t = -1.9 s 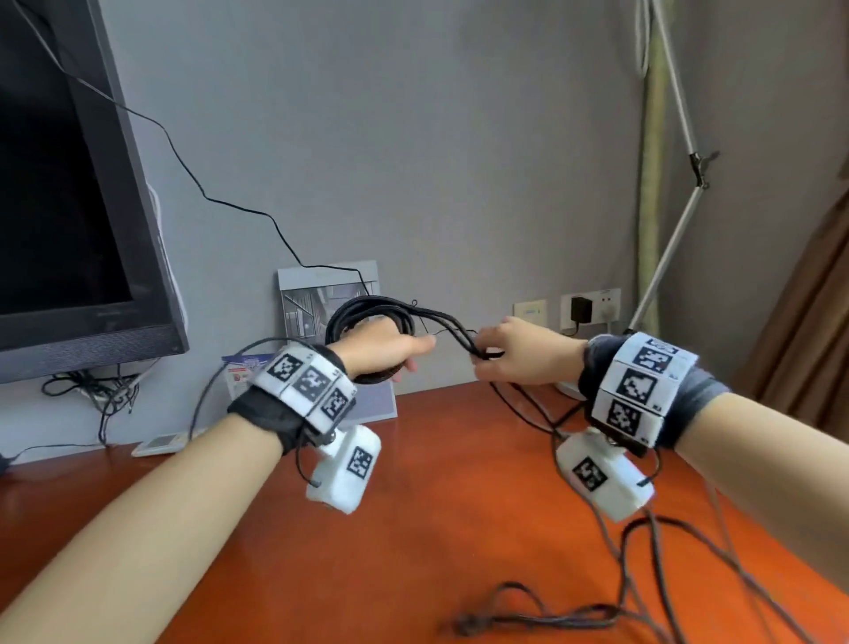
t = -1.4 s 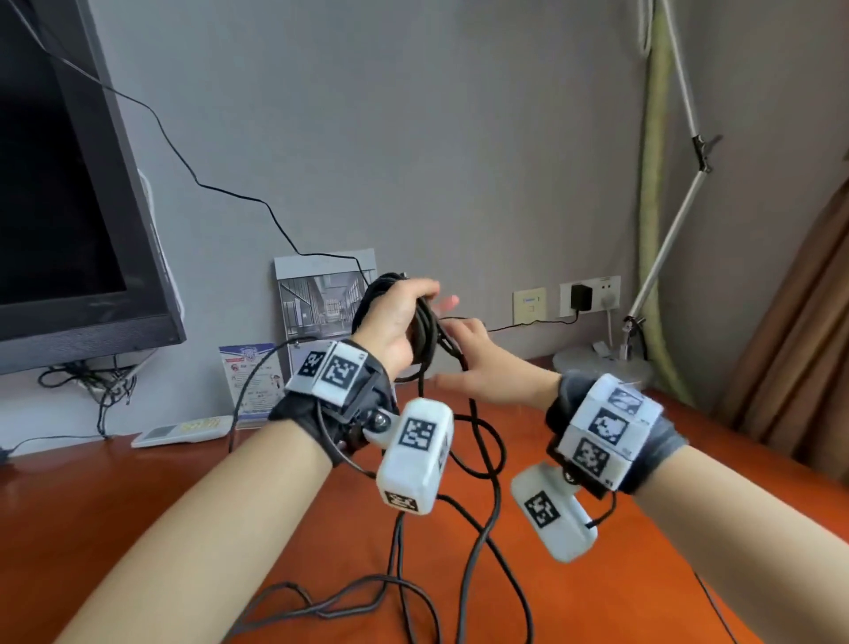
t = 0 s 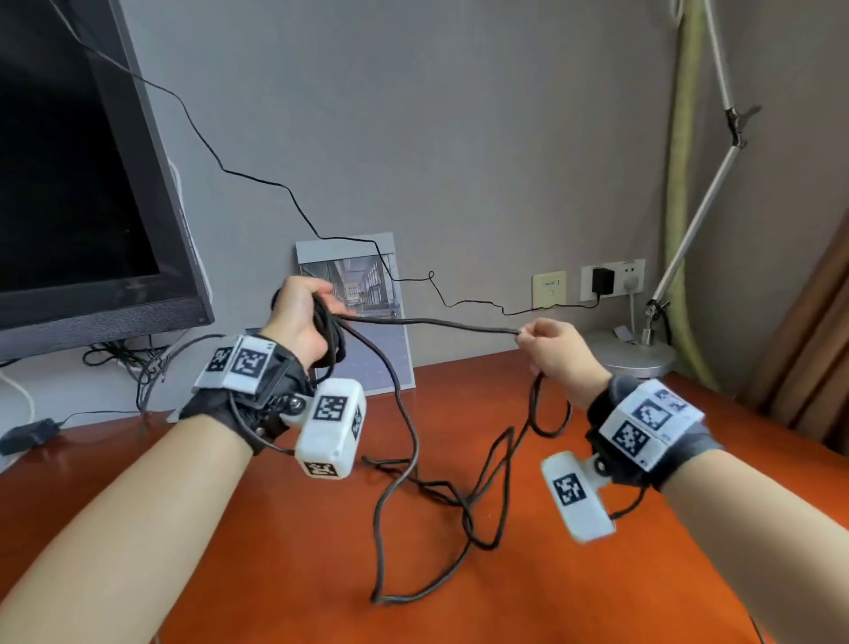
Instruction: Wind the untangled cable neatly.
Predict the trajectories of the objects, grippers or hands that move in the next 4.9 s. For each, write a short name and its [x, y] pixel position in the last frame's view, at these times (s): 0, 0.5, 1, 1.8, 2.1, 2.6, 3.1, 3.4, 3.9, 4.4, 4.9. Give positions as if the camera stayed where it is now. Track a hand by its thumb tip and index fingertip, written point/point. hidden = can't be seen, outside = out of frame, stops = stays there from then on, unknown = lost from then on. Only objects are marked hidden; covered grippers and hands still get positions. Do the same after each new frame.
black cable: [329, 329] [284, 275] [340, 273] [468, 459] [391, 388] [398, 340] [460, 478] [396, 387] [373, 363] [276, 378] [318, 381]
left hand: [333, 291]/[321, 287] [273, 240]/[263, 244] [335, 223]/[319, 230] [492, 503]/[476, 491] [450, 393]/[435, 408] [400, 299]/[398, 304] [480, 531]/[466, 524] [447, 387]/[437, 396] [379, 318]/[381, 324] [260, 345]/[258, 357] [354, 352]/[356, 359]
right hand: [516, 332]/[520, 339] [518, 377]/[500, 333] [476, 375]/[432, 334] [481, 393]/[488, 392] [467, 379]/[459, 381] [445, 476]/[442, 496] [492, 406]/[498, 401] [478, 393]/[489, 404] [446, 424]/[431, 402] [587, 356]/[593, 367] [472, 388]/[501, 346]

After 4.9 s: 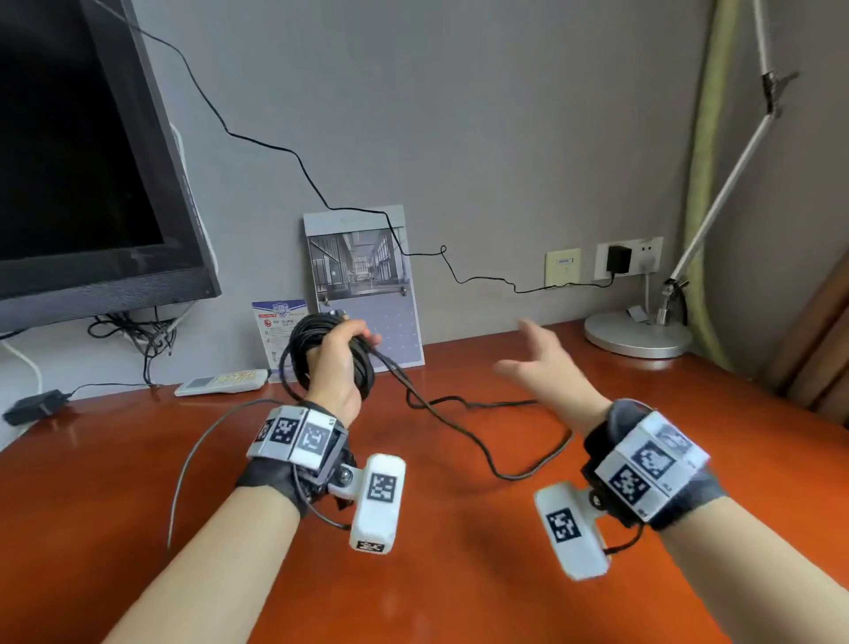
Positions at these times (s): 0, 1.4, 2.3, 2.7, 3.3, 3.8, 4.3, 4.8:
black cable: [329, 353] [478, 427] [440, 418] [430, 421] [438, 428] [433, 435] [430, 437] [432, 445]
left hand: [366, 324]/[369, 331] [472, 418]/[472, 430] [447, 425]/[450, 426] [438, 406]/[447, 402] [465, 432]/[469, 424] [448, 436]/[443, 434] [448, 435]/[458, 410] [442, 436]/[442, 434]
right hand: [487, 364]/[517, 321] [488, 421]/[501, 415] [422, 470]/[467, 400] [415, 469]/[439, 410] [407, 483]/[431, 436] [422, 474]/[449, 447] [410, 475]/[442, 441] [415, 480]/[437, 473]

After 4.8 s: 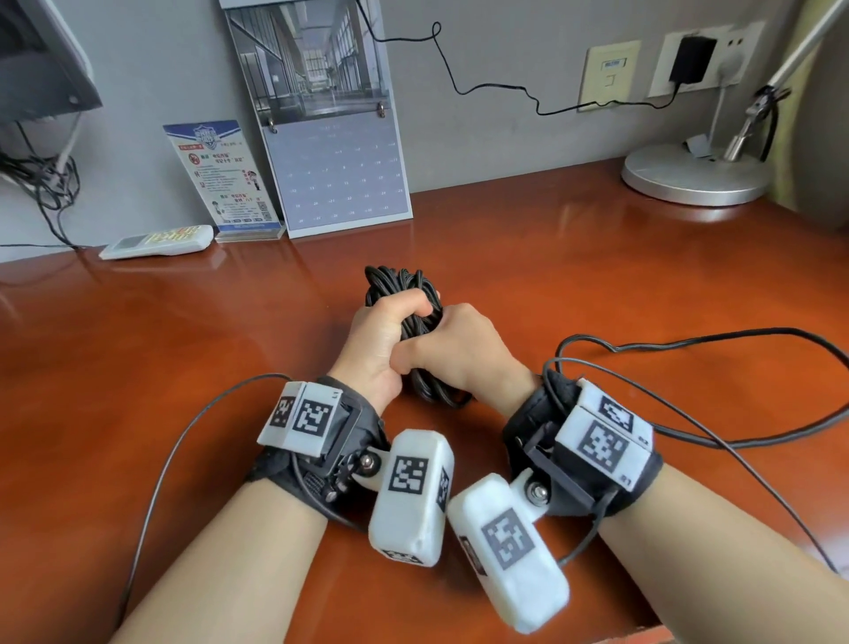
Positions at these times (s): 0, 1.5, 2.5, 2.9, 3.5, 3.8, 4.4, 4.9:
black cable: [415, 321] [527, 375] [390, 206] [320, 219] [330, 227] [358, 207] [494, 321] [426, 109]
left hand: [430, 310]/[430, 306] [454, 368]/[477, 345] [383, 248]/[355, 225] [314, 263]/[281, 240] [333, 278]/[300, 259] [348, 260]/[313, 241] [483, 331]/[469, 289] [435, 177]/[400, 164]
right hand: [392, 365]/[421, 356] [536, 388]/[494, 377] [665, 285]/[671, 291] [648, 289]/[648, 293] [568, 264]/[552, 216] [522, 259]/[500, 259] [498, 194]/[495, 183] [445, 238]/[457, 227]

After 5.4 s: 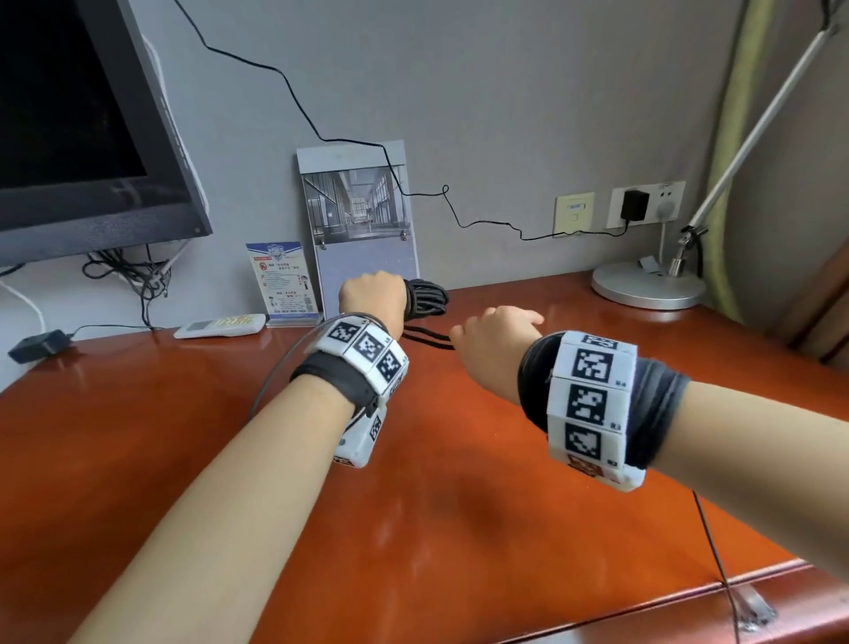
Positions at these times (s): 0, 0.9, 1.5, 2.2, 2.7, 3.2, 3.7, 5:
black cable: [417, 301] [499, 406] [427, 308] [445, 374] [445, 371] [444, 369] [460, 378] [458, 377]
left hand: [380, 307]/[386, 306] [460, 449]/[485, 411] [437, 324]/[439, 330] [448, 407]/[428, 392] [468, 383]/[427, 374] [421, 386]/[412, 383] [459, 411]/[419, 362] [454, 359]/[457, 350]
right hand: [484, 359]/[466, 321] [516, 272]/[491, 269] [469, 335]/[447, 332] [449, 413]/[455, 426] [449, 418]/[451, 423] [449, 431]/[471, 444] [477, 347]/[470, 358] [469, 357]/[466, 353]

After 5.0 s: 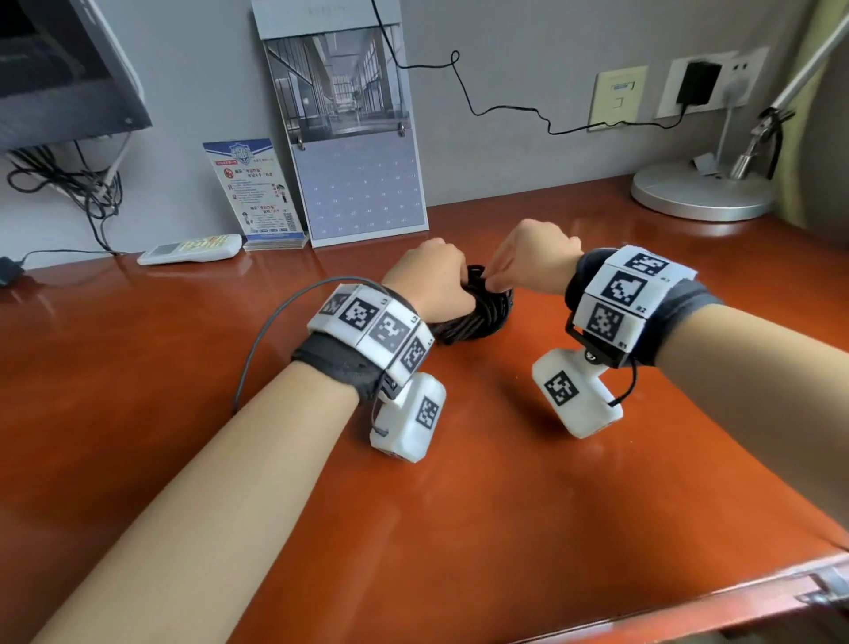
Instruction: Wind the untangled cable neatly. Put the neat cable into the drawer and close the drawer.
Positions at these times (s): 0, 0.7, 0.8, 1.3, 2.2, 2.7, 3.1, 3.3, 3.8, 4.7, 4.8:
black cable: [471, 308] [468, 311] [469, 313] [469, 317] [469, 324] [476, 317] [480, 317] [486, 314] [549, 356] [573, 376] [573, 376]
red-brown wooden drawer with ring pull: [816, 584] [816, 584] [816, 584] [816, 584] [816, 584] [816, 584] [816, 584] [816, 584] [816, 584] [826, 593] [843, 608]
left hand: [466, 287]/[469, 275] [465, 274]/[470, 273] [458, 277]/[466, 284] [466, 278]/[466, 287] [467, 279]/[473, 292] [475, 281]/[478, 292] [471, 287]/[461, 261] [513, 320]/[435, 270] [537, 368]/[572, 318] [818, 543]/[812, 483] [823, 595]/[827, 541]
right hand: [484, 284]/[480, 278] [477, 292]/[498, 299] [481, 291]/[483, 292] [494, 299]/[475, 292] [467, 317]/[477, 309] [541, 314]/[487, 322] [606, 292]/[548, 283] [658, 310]/[622, 299] outside/[805, 389] outside/[826, 602] outside

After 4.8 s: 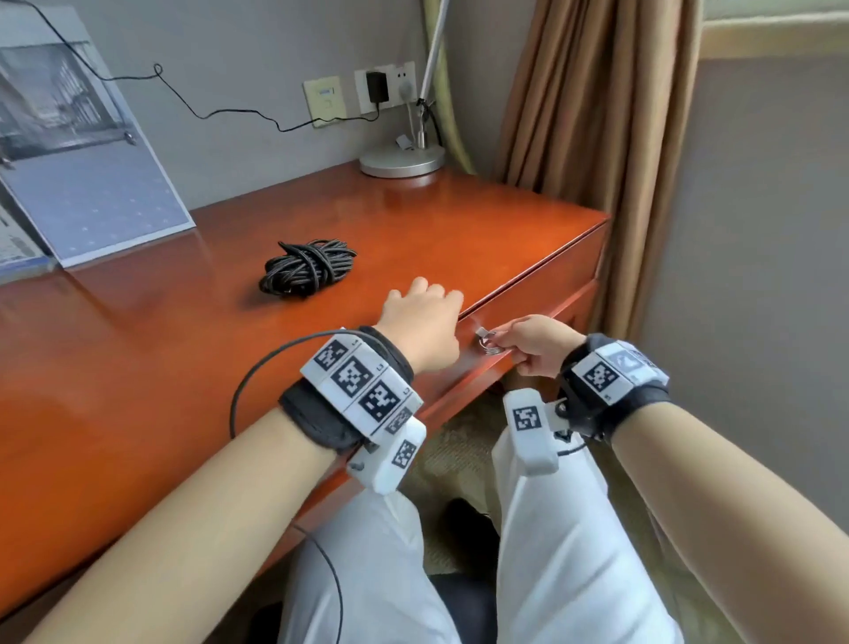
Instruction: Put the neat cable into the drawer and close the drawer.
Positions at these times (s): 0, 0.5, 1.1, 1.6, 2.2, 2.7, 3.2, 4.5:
black cable: [308, 267] [308, 267] [308, 267] [321, 259] [431, 280] [523, 340] [458, 328] [447, 336]
red-brown wooden drawer with ring pull: [483, 340] [558, 388] [598, 445] [557, 429] [557, 429] [557, 429] [557, 429] [598, 399]
left hand: [453, 324]/[458, 304] [538, 445]/[531, 439] [587, 476]/[617, 457] [330, 272]/[310, 240] [437, 291]/[411, 262] [519, 356]/[525, 340] [451, 384]/[446, 326] [638, 521]/[647, 544]
right hand: [492, 344]/[488, 341] [639, 378]/[634, 393] [595, 284]/[586, 295] [512, 292]/[515, 295] [514, 288]/[512, 295] [508, 348]/[515, 330] [479, 332]/[477, 304] [734, 380]/[663, 376]

